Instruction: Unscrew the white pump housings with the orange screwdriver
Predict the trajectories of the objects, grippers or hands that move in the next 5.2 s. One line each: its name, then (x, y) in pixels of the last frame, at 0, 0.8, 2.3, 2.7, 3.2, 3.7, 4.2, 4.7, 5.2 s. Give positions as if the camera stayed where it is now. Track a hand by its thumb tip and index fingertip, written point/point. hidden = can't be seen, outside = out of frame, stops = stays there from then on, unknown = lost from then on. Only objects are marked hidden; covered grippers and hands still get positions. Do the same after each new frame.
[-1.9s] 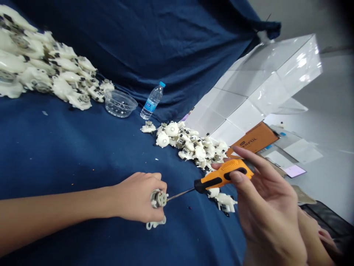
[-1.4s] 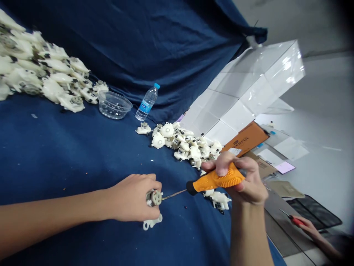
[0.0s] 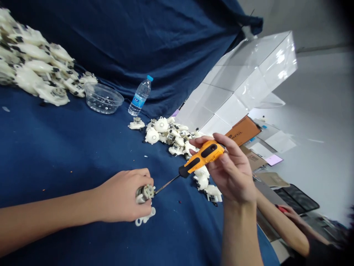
orange screwdriver: (196, 160) (200, 164) (215, 160) (206, 169) (195, 170) (196, 169) (196, 169) (196, 170) (196, 172)
white pump housing with motor: (145, 198) (145, 198) (138, 206) (141, 204) stops
left hand: (148, 201)/(145, 201) (148, 200)/(144, 200) (141, 224)/(156, 186) (147, 224)/(147, 213) (149, 220)/(146, 212) stops
right hand: (225, 156)/(219, 137) (223, 162)/(225, 138) (237, 148)/(238, 140) (222, 160)/(229, 142) (207, 160)/(213, 144) (208, 159)/(214, 143) (208, 160)/(216, 144) (207, 160)/(216, 147) (205, 164)/(217, 148)

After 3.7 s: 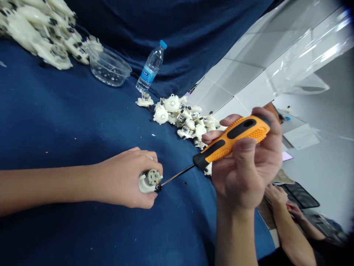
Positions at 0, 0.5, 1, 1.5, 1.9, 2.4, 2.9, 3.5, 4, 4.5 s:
orange screwdriver: (222, 146) (223, 145) (223, 146) (224, 148) (225, 153) (222, 146) (220, 145) (225, 147) (230, 153) (229, 151)
left hand: (156, 196)/(157, 188) (155, 196)/(155, 189) (155, 194)/(156, 188) (154, 195)/(156, 189) (152, 194)/(151, 190) (151, 197)/(148, 192) (152, 197)/(145, 191) (151, 198)/(150, 193) (153, 199)/(152, 194) (152, 198)/(149, 195)
right hand: (244, 133)/(256, 112) (244, 134)/(261, 113) (243, 134)/(263, 114) (242, 136)/(264, 116) (224, 142)/(263, 116) (234, 149)/(269, 105) (241, 141)/(269, 101) (259, 138)/(270, 90) (272, 152)/(271, 122) (274, 153)/(287, 111)

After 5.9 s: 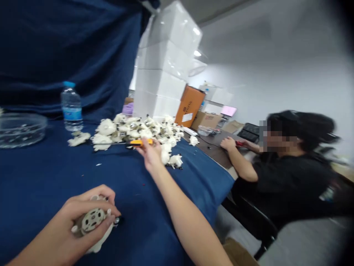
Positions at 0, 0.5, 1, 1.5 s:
white pump housing with motor: (144, 231) outside hidden hidden
right hand: (147, 135)/(147, 134) (145, 142)/(147, 140) (150, 138)/(149, 137) (148, 135)/(144, 133)

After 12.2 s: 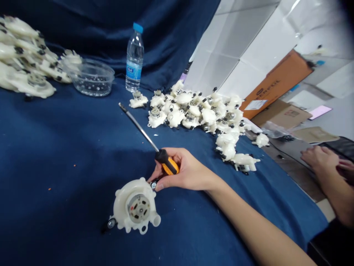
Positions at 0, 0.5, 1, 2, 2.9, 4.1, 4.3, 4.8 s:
orange screwdriver: (165, 160) (177, 158) (180, 150) (167, 150) (164, 154) (165, 155) (164, 156) (164, 160)
white pump housing with motor: (136, 205) (136, 205) (135, 186) (90, 128) (89, 137) (90, 139) (90, 140) (90, 143)
right hand: (157, 195)/(158, 171) (165, 170)/(165, 161) (168, 144)/(164, 142) (162, 154)/(154, 134) (161, 160)/(149, 138) (158, 160)/(151, 143) (154, 159)/(156, 165) (152, 163)/(154, 174)

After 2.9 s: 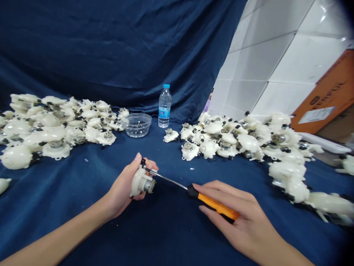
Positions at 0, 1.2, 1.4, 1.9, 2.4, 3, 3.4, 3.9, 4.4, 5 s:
orange screwdriver: (209, 201) (209, 201) (208, 201) (209, 207) (209, 208) (212, 203) (211, 204) (210, 209) stops
left hand: (144, 154)/(154, 171) (145, 155)/(157, 172) (146, 159)/(157, 175) (146, 164)/(157, 178) (146, 163)/(156, 178) (147, 160)/(155, 175) stops
right hand: (206, 206)/(192, 184) (202, 206)/(192, 185) (199, 206)/(200, 210) (196, 209)/(200, 222) (200, 212)/(194, 201) (207, 194)/(196, 196) (204, 208)/(202, 210) (204, 198)/(197, 214) (208, 191)/(198, 206) (204, 194)/(202, 217)

